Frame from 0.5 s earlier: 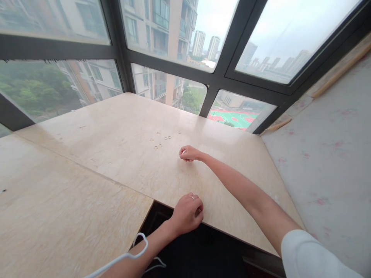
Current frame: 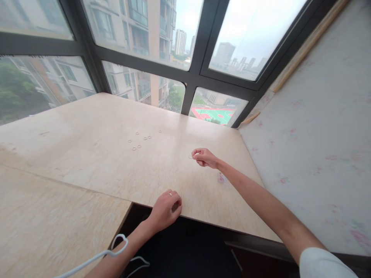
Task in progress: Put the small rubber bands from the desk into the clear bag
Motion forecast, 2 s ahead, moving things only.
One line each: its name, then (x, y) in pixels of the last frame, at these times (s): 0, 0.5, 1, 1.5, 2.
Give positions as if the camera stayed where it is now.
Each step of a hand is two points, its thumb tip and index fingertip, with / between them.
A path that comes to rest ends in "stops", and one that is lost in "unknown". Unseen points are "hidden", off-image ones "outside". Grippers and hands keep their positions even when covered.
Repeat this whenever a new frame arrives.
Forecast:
small rubber band: (191, 158) (227, 167) (232, 173) hidden hidden
left hand: (178, 205)/(179, 207) (180, 203)/(180, 205) (183, 199)/(181, 202) (184, 195)/(180, 197) (162, 149)/(161, 150)
right hand: (193, 158)/(194, 157) (228, 167)/(228, 166) (234, 174)/(233, 175) (235, 174)/(232, 175) (227, 197)/(221, 198)

